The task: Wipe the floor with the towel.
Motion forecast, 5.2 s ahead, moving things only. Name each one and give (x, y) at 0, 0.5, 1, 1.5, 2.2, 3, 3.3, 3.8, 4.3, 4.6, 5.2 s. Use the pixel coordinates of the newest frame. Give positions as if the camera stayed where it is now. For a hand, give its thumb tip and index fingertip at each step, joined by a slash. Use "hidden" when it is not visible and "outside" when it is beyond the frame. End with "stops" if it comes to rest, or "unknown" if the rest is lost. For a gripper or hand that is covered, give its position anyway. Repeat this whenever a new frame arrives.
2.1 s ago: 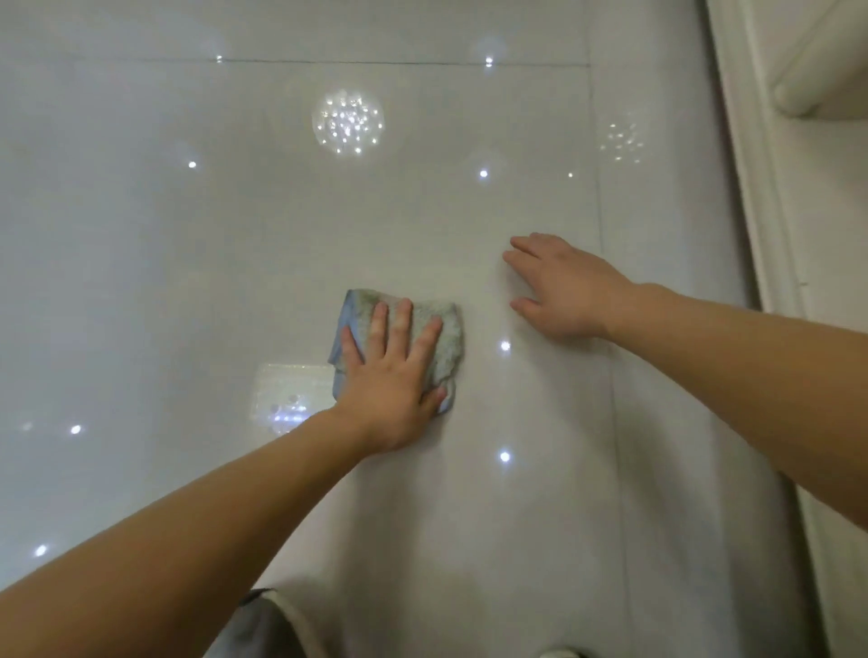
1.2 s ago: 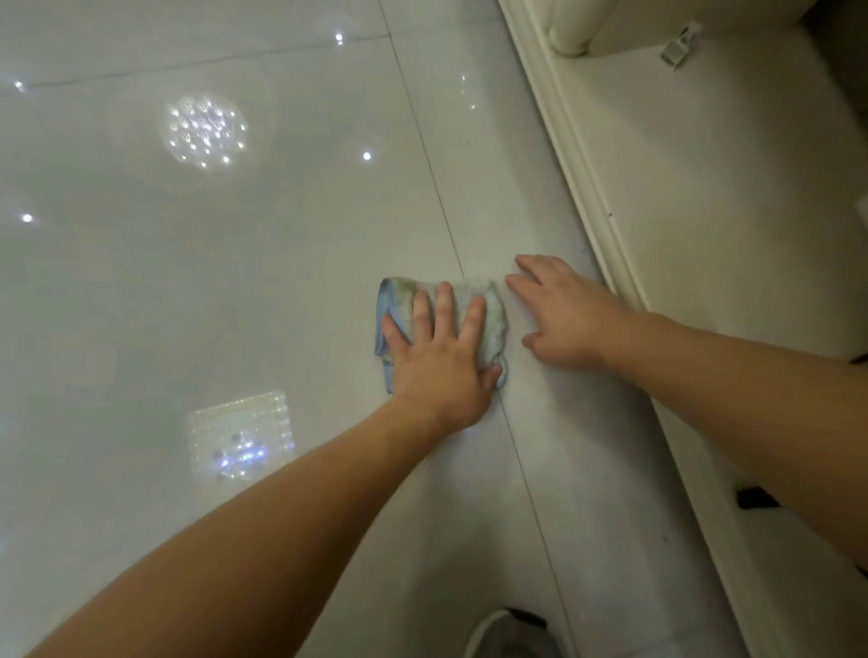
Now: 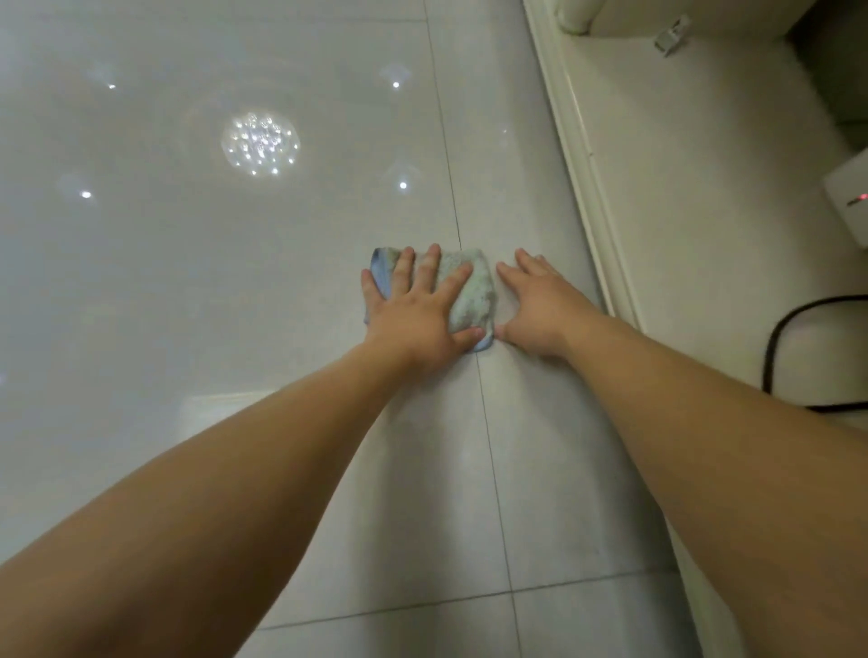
pale green and blue towel: (433, 298) (436, 362) (325, 378) (128, 382) outside outside outside (203, 520) (388, 484) (453, 475) (468, 466)
left hand: (484, 325)/(467, 255) (487, 393)/(472, 319) (365, 409)/(354, 332) (165, 413)/(161, 332) outside outside (20, 597)/(10, 490) (263, 564)/(252, 458) (447, 531)/(432, 436) (514, 524)/(494, 429) (526, 515)/(508, 422)
right hand: (490, 325)/(503, 254) (509, 369)/(509, 297) (429, 391)/(430, 317) (224, 397)/(226, 320) (35, 434)/(43, 345) (98, 478)/(91, 383) (178, 472)/(172, 376) (366, 471)/(363, 374) (500, 522)/(501, 414) (536, 535)/(543, 419) (542, 576)/(557, 457)

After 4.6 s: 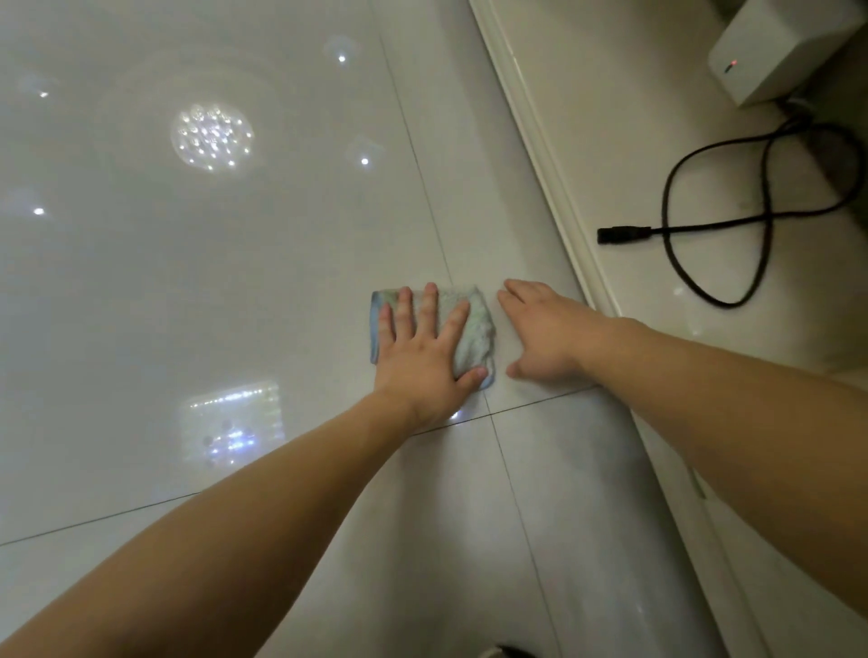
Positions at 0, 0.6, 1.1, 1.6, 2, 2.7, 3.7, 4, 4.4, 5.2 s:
pale green and blue towel: (433, 336) (444, 330) (445, 330) (460, 392) (445, 446) (229, 510) outside outside outside outside
left hand: (485, 364)/(461, 296) (494, 357)/(472, 290) (496, 355)/(474, 289) (512, 417)/(489, 353) (493, 479)/(473, 403) (278, 542)/(252, 462) outside outside outside outside/(188, 613)
right hand: (503, 366)/(499, 281) (513, 401)/(515, 312) (514, 403)/(513, 312) (519, 411)/(531, 330) (531, 479)/(532, 379) (344, 549)/(323, 436) (73, 646)/(43, 521) outside/(59, 546) outside/(49, 599) (334, 628)/(298, 510)

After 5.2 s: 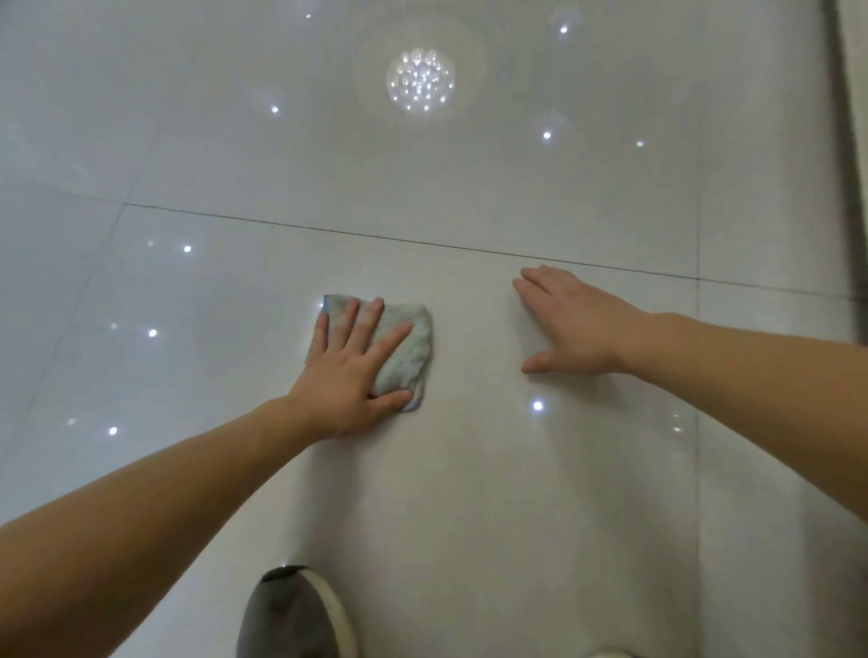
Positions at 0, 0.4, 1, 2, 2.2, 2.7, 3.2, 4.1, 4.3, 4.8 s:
pale green and blue towel: (376, 351) (516, 370) (650, 388) (648, 387) (652, 387) (654, 446) (613, 522) (285, 443) (234, 433) (140, 445)
left hand: (409, 390)/(405, 318) (560, 418)/(558, 340) (704, 444)/(703, 359) (696, 443)/(702, 360) (696, 439)/(701, 360) (708, 506)/(704, 421) (665, 581)/(659, 491) (312, 488)/(314, 404) (262, 475)/(265, 394) (165, 482)/(166, 404)
right hand: (517, 364)/(516, 271) (634, 402)/(645, 300) (724, 475)/(759, 372) (714, 492)/(751, 380) (710, 491)/(748, 380) (732, 538)/(759, 430) (706, 614)/(748, 487) (372, 547)/(386, 427) (325, 537)/(333, 419) (256, 542)/(265, 427)

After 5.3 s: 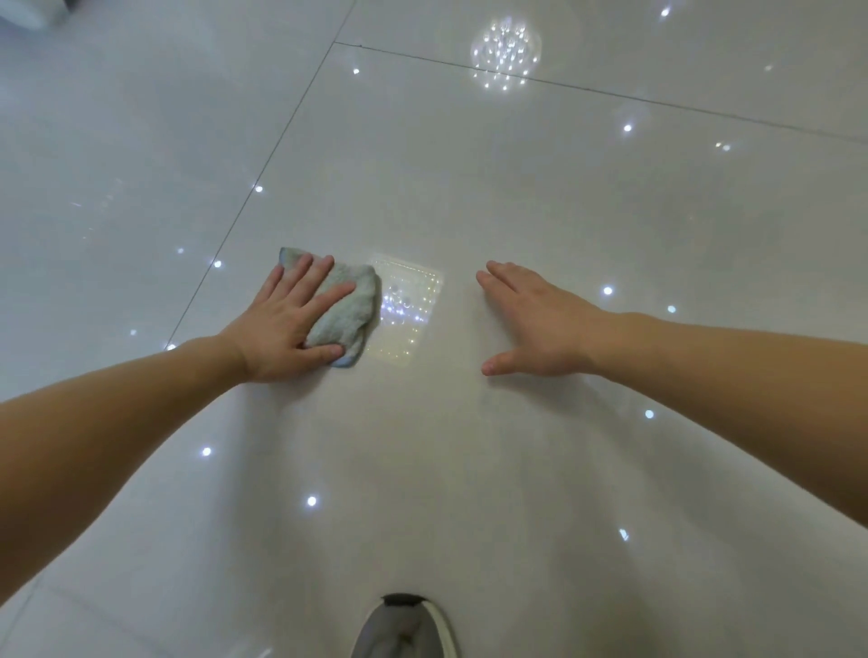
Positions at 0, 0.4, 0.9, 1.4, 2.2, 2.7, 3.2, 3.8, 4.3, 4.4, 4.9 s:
pale green and blue towel: (327, 304) (384, 349) (538, 401) (725, 451) (861, 496) (852, 495) (860, 520) (729, 573) (450, 433) (410, 417) (300, 385)
left hand: (342, 347)/(348, 279) (402, 396)/(410, 321) (572, 456)/(572, 369) (777, 522)/(772, 423) outside outside outside (771, 649)/(769, 542) (466, 485)/(477, 404) (426, 467)/(437, 387) (314, 427)/(322, 353)
right hand: (479, 365)/(481, 263) (555, 394)/(554, 284) (761, 475)/(786, 353) outside outside outside outside (859, 641)/outside (570, 510)/(594, 389) (534, 498)/(553, 378) (438, 488)/(452, 373)

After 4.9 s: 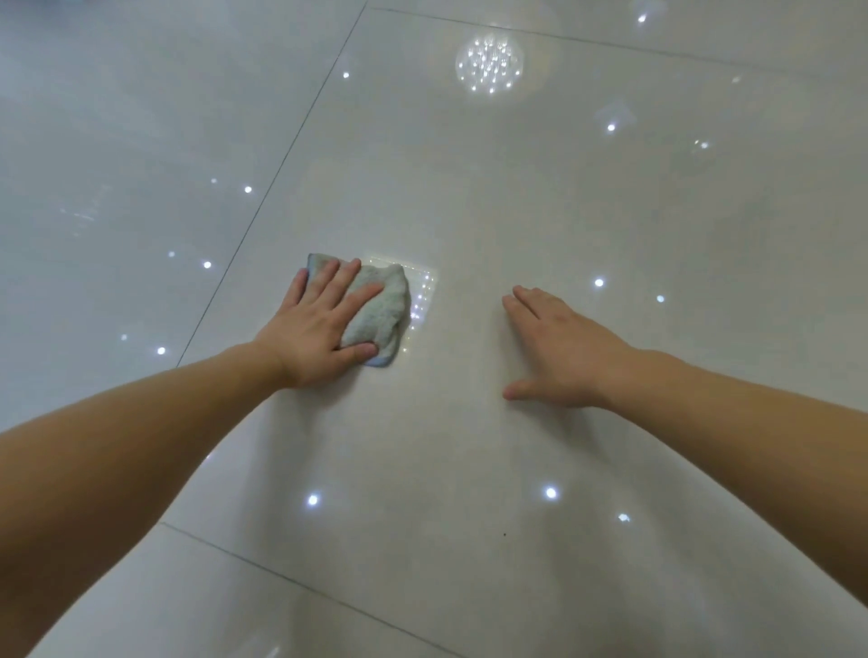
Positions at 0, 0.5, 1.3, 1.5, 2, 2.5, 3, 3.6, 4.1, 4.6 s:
pale green and blue towel: (357, 308) (366, 313) (513, 216) (621, 11) hidden hidden hidden hidden hidden hidden
left hand: (374, 345)/(374, 281) (372, 341)/(372, 305) (504, 252)/(485, 229) (598, 71)/(562, 19) unknown
right hand: (499, 387)/(505, 285) (510, 381)/(513, 278) (781, 282)/(757, 212) outside unknown

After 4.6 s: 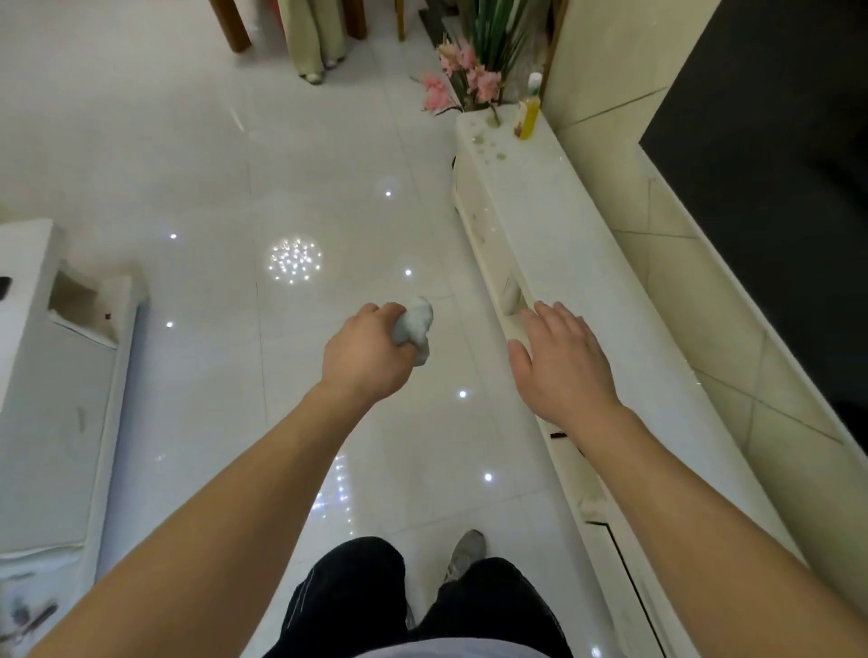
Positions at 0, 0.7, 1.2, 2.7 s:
pale green and blue towel: (411, 330) (438, 204) (501, 137) (541, 150)
left hand: (415, 348)/(406, 334) (440, 214)/(436, 205) (498, 146)/(497, 140) (538, 150)/(549, 148)
right hand: (518, 339)/(528, 309) (512, 224)/(529, 212) (561, 164)/(577, 159) (562, 172)/(577, 179)

